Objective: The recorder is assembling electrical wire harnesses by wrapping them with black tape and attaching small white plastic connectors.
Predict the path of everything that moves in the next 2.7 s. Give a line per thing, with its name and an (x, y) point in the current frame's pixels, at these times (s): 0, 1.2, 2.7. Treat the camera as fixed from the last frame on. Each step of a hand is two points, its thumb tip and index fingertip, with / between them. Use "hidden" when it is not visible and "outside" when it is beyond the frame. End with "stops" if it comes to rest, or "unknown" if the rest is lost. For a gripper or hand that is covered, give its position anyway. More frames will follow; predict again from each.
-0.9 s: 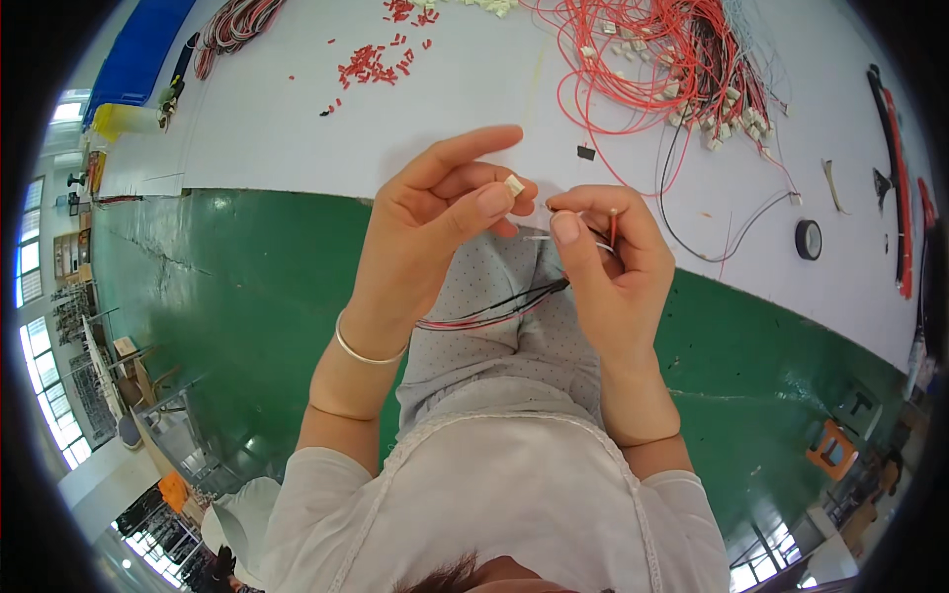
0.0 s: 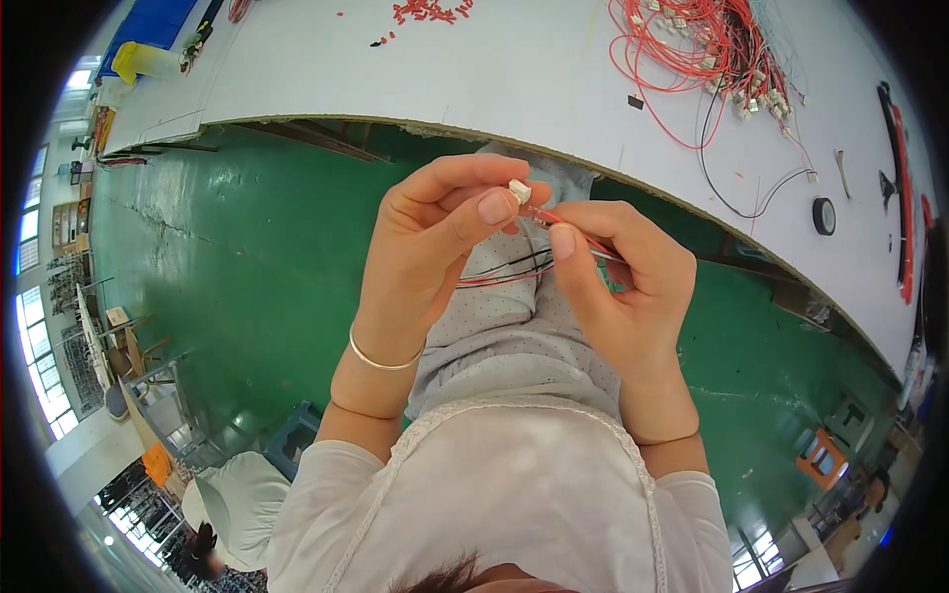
red, black and white wire harness: (534, 271) (518, 277) (514, 274)
right hand: (557, 231)/(557, 221) (564, 232)/(556, 216) (533, 221)/(533, 215)

